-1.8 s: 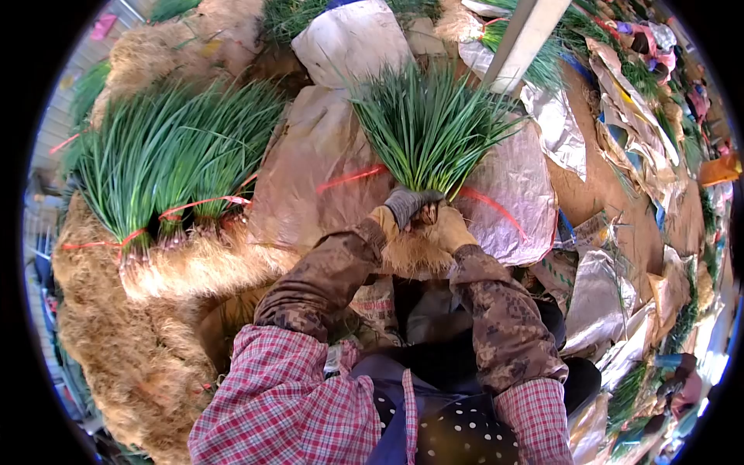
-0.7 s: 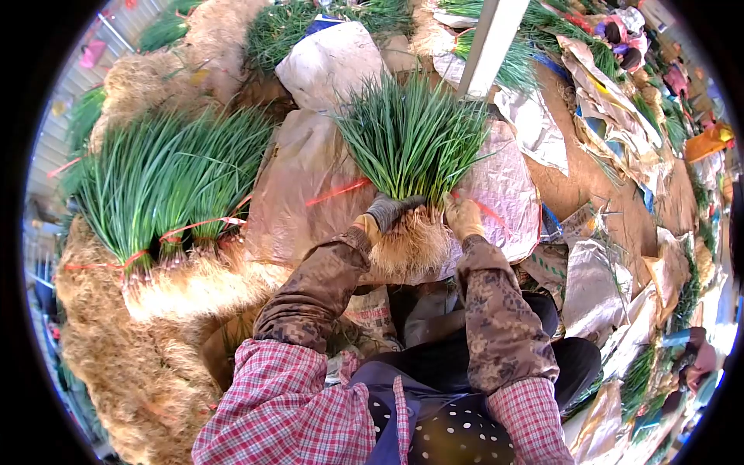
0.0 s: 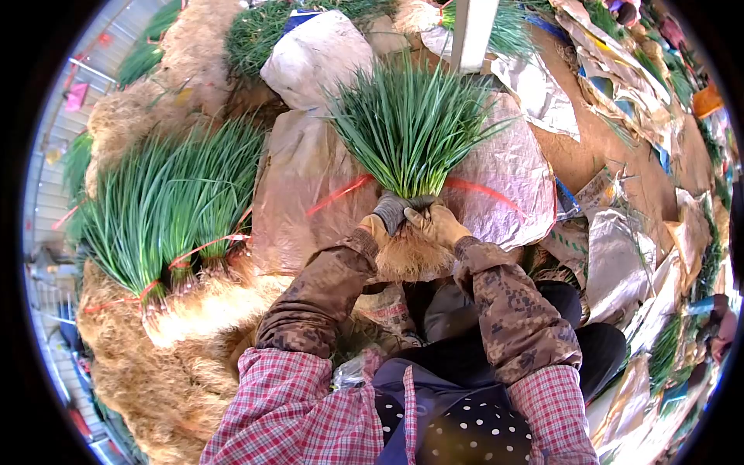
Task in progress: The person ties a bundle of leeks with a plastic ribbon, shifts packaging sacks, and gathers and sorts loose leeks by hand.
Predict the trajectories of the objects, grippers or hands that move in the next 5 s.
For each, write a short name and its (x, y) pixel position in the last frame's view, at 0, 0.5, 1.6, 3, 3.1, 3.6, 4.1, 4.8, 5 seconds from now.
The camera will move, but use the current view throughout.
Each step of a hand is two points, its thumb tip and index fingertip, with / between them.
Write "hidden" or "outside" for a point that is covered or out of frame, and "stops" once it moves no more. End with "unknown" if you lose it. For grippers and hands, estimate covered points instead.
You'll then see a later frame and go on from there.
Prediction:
left hand: (429, 195)/(426, 191) (426, 200)/(416, 192) (431, 196)/(402, 187) (434, 195)/(397, 181) (433, 194)/(396, 180) (444, 195)/(389, 169) (424, 187)/(392, 168) (445, 200)/(387, 170) (424, 195)/(380, 172)
right hand: (408, 215)/(416, 208) (435, 200)/(445, 198) (427, 178)/(424, 182) (444, 184)/(442, 188) (447, 183)/(444, 187) (452, 181)/(456, 179) (443, 188)/(443, 191) (546, 276)/(551, 276) (541, 277)/(544, 273)

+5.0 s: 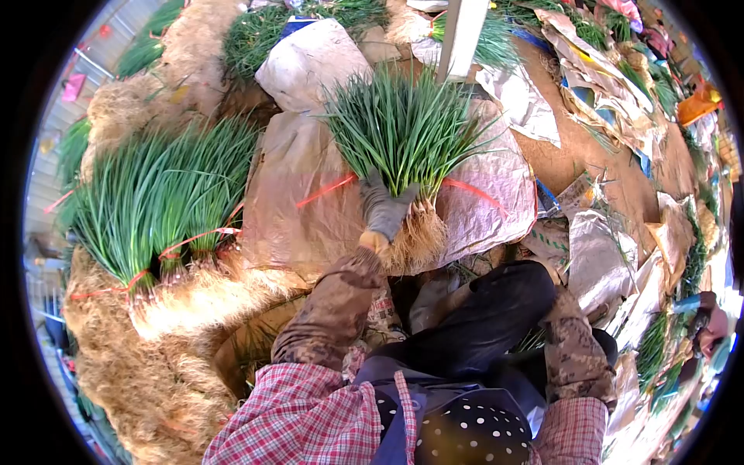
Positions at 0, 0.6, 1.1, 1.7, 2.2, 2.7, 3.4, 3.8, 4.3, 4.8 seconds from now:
bundle of green leeks: (407, 165) (404, 164) (404, 164) (404, 164) (409, 160) (407, 157) (400, 160) (399, 162) (395, 154) (401, 161)
red plastic ribbon: (450, 183) (449, 181) (448, 183) (411, 161) (417, 177) (400, 171) (397, 185) (365, 203) (356, 200) (401, 194)
left hand: (411, 190)/(370, 168) (337, 178)/(346, 180) (340, 217)/(346, 219) (405, 173)/(404, 168) (423, 184)/(423, 178) (419, 172)/(417, 175) (405, 178)/(400, 177) (411, 201)/(406, 200) (421, 199)/(415, 192) (402, 199)/(398, 194)
right hand: (523, 268)/(526, 265) (481, 202)/(488, 186) (487, 193)/(484, 199) (433, 186)/(431, 184) (411, 185)/(412, 187) (420, 158)/(409, 170) (378, 227)/(379, 219) (352, 266)/(349, 255) (363, 199)/(362, 188) (407, 176)/(411, 176)

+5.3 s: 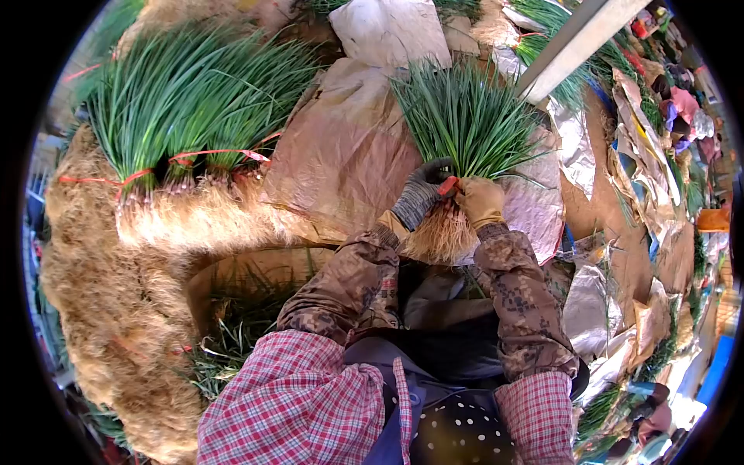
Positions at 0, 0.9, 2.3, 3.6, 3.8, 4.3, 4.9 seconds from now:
left hand: (454, 182)/(450, 162) (452, 179)/(449, 157) (442, 171)/(446, 155) (435, 174)/(434, 169) (434, 171)/(433, 165) (430, 170)/(430, 166) (420, 173)/(421, 170)
right hand: (454, 192)/(459, 189) (466, 183)/(463, 171) (452, 180)/(459, 152) (454, 178)/(457, 158) (461, 173)/(460, 170) (440, 185)/(432, 193) (458, 193)/(450, 197)

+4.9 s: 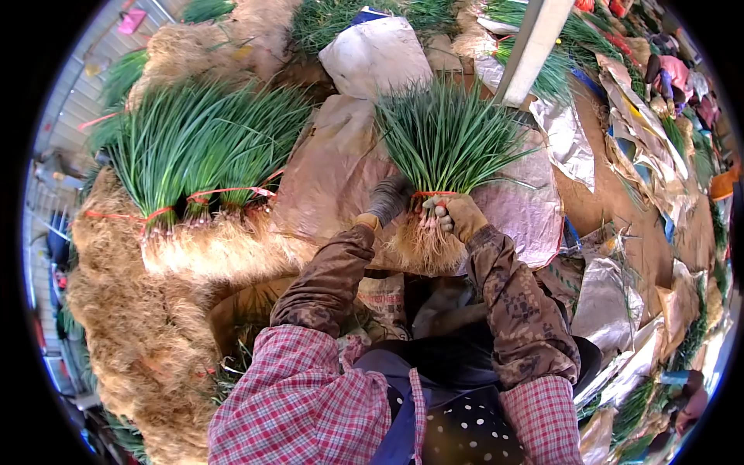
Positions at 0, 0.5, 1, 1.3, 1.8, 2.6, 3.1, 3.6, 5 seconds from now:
left hand: (406, 190)/(407, 187) (410, 184)/(408, 181) (427, 189)/(430, 190) (454, 197)/(463, 197) (442, 190)/(451, 192) (446, 185)/(451, 193) (454, 174)/(459, 181) (456, 180)/(460, 186) (457, 190)/(460, 192)
right hand: (437, 201)/(429, 206) (441, 200)/(434, 210) (447, 190)/(441, 201) (447, 199)/(446, 211) (441, 216)/(443, 221) (462, 176)/(456, 187) (454, 202)/(449, 218) (447, 215)/(444, 229) (434, 225)/(435, 233)

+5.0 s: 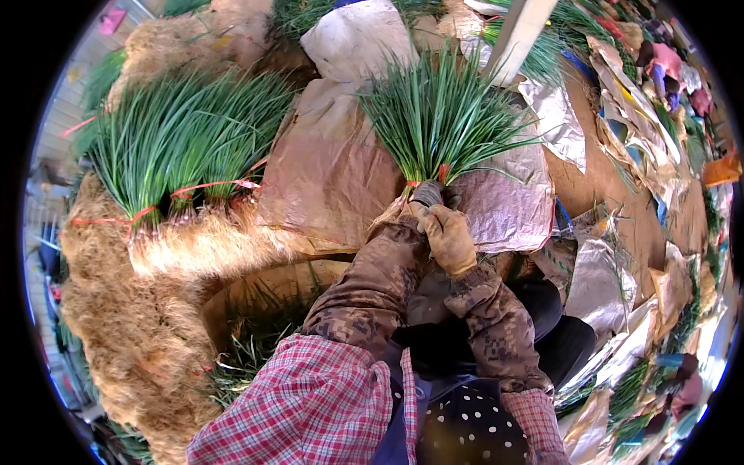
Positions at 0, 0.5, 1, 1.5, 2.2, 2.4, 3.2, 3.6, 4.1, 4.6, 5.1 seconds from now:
bundle of green leeks: (434, 145) (382, 177) (230, 272) (260, 178) (247, 158) (255, 162) (296, 154) (295, 159) (290, 156) (290, 153) (296, 153)
red plastic ribbon: (428, 180) (407, 200) (281, 258) (283, 202) (274, 195) (285, 201) (295, 214) (296, 218) (296, 206) stops
left hand: (446, 173)/(448, 175) (428, 193)/(406, 174) (423, 178)/(426, 168) (301, 186)/(299, 184) (314, 185)/(302, 183) (328, 190)/(310, 185) (331, 181)/(314, 171) (336, 192)/(309, 177) (328, 190)/(302, 176) (330, 193)/(297, 178) (321, 200)/(304, 185)
right hand: (422, 211)/(423, 219) (462, 182)/(456, 179) (408, 179)/(408, 203) (328, 176)/(321, 182) (305, 183)/(308, 199) (317, 189)/(321, 206) (339, 217)/(340, 232) (339, 232)/(342, 247) (341, 218)/(338, 232) (333, 215)/(332, 230) (334, 229)/(335, 243)

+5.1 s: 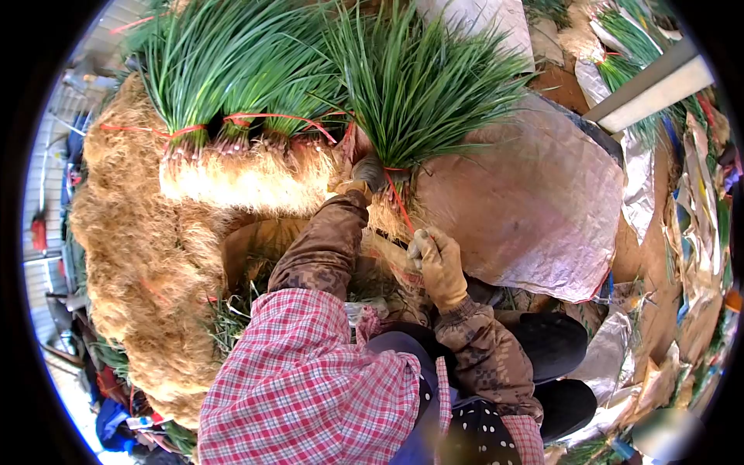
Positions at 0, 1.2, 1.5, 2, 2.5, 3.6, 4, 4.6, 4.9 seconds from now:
bundle of green leeks: (405, 130) (425, 208) (382, 138) (411, 126) (428, 134) stops
red plastic ribbon: (398, 198) (427, 274) (406, 186) (425, 148) (436, 161) stops
tan woven sack with green print: hidden hidden (565, 432) (565, 432) (565, 432) (547, 459) (592, 456) (580, 365) (601, 398)
crumpled whitish sack: (607, 349) (607, 349) (607, 349) (607, 349) (607, 349) (607, 349) (607, 349) (607, 349) (602, 334)
left hand: (397, 177)/(382, 152) (417, 244)/(419, 221) (387, 170)/(388, 156) (387, 139)/(379, 122) (514, 257)/(522, 234) (590, 438)/(605, 439) (609, 423)/(625, 415) (611, 399)/(627, 385) (585, 403)/(608, 393)
right hand: (419, 234)/(414, 248) (589, 241)/(596, 238) (648, 367)/(649, 367) outside/(573, 463) outside outside outside (561, 402)/(557, 404) (586, 432)/(586, 431)

